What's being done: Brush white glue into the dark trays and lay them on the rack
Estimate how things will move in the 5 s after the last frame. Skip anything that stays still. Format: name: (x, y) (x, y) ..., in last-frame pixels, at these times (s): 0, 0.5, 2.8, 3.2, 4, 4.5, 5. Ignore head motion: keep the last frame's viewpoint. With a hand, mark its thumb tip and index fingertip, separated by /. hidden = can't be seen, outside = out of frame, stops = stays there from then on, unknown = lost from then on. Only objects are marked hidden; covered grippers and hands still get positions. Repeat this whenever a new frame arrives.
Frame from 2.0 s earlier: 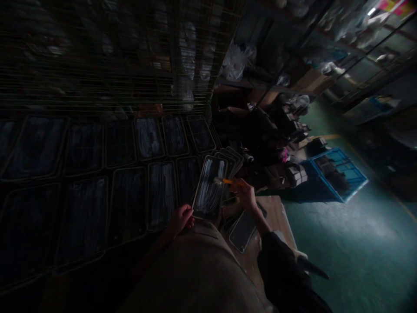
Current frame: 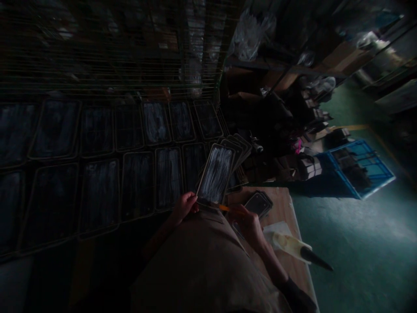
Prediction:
orange-handled glue brush: (223, 208) (227, 198) (232, 170) (243, 151) (228, 179) (232, 156) (232, 146)
dark rectangular tray: (216, 176) (216, 175) (96, 126) stops
right hand: (233, 212)/(228, 209) (236, 201)/(234, 200) (236, 183)/(234, 173) (246, 160)/(242, 154) (237, 182)/(232, 180) (234, 163)/(230, 160) (235, 154)/(232, 150)

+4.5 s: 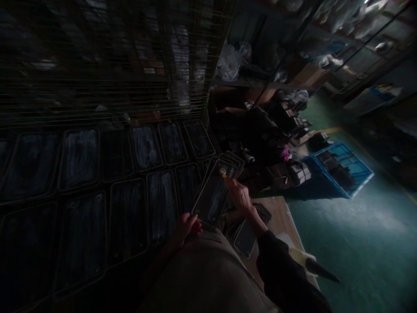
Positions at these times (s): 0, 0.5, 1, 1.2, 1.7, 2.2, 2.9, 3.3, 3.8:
orange-handled glue brush: (225, 177) (225, 168) (209, 218) (210, 218) (237, 175) (228, 171) (222, 222) (213, 221) (223, 187)
right hand: (229, 185)/(225, 181) (229, 175)/(225, 171) (214, 224)/(209, 219) (220, 219)/(214, 218) (240, 178)/(237, 174) (234, 179)/(228, 174) (229, 233)/(223, 230) (224, 225)/(219, 222) (231, 188)/(228, 187)

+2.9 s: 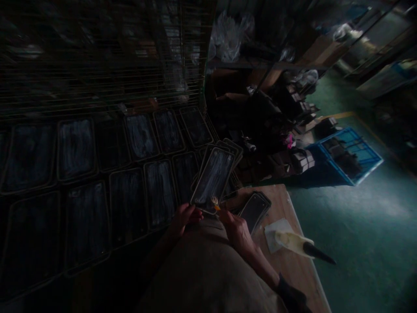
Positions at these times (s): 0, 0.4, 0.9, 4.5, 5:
orange-handled glue brush: (218, 209) (208, 208) (219, 174) (295, 248) (292, 244)
right hand: (224, 219)/(218, 216) (219, 211)/(214, 208) (227, 175)/(224, 175) (298, 245)/(293, 243) (295, 245)/(290, 241)

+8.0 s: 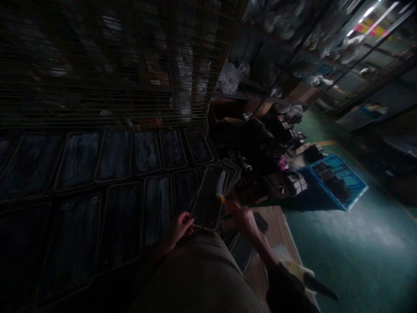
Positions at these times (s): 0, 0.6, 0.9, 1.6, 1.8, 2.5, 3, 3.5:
orange-handled glue brush: (224, 201) (221, 190) (224, 171) (216, 176) (211, 192) (225, 189) (222, 175) (230, 178)
right hand: (230, 208)/(226, 205) (229, 191)/(225, 189) (227, 175)/(224, 171) (222, 181)/(218, 177) (215, 196)/(211, 192) (232, 191)/(228, 188) (226, 184)/(222, 179) (232, 187)/(228, 181)

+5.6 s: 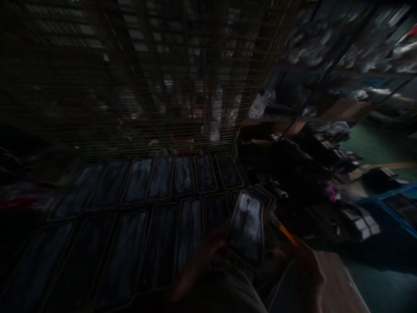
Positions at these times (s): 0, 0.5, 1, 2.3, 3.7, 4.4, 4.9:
orange-handled glue brush: (285, 231) hidden hidden (249, 259) (255, 196) (248, 231) (248, 219)
dark rectangular tray: (247, 228) (199, 168) (184, 175) stops
left hand: (226, 243)/(230, 231) (185, 182)/(185, 175) (176, 192)/(175, 191) (230, 239)/(226, 244) (230, 238)/(225, 243) (225, 240)/(225, 245) (226, 241)/(225, 245)

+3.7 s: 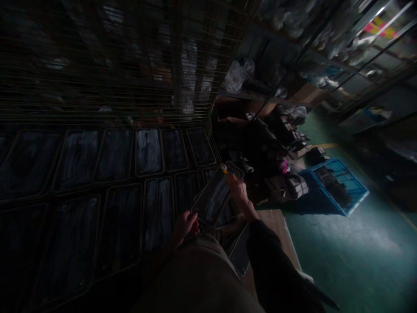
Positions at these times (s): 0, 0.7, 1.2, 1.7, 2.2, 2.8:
orange-handled glue brush: (226, 172) (217, 205) (218, 194) (219, 195) (228, 215) (239, 178)
right hand: (227, 181)/(227, 177) (226, 207)/(222, 206) (228, 193)/(224, 193) (227, 199)/(224, 196) (239, 216)/(234, 214) (243, 184)/(241, 181)

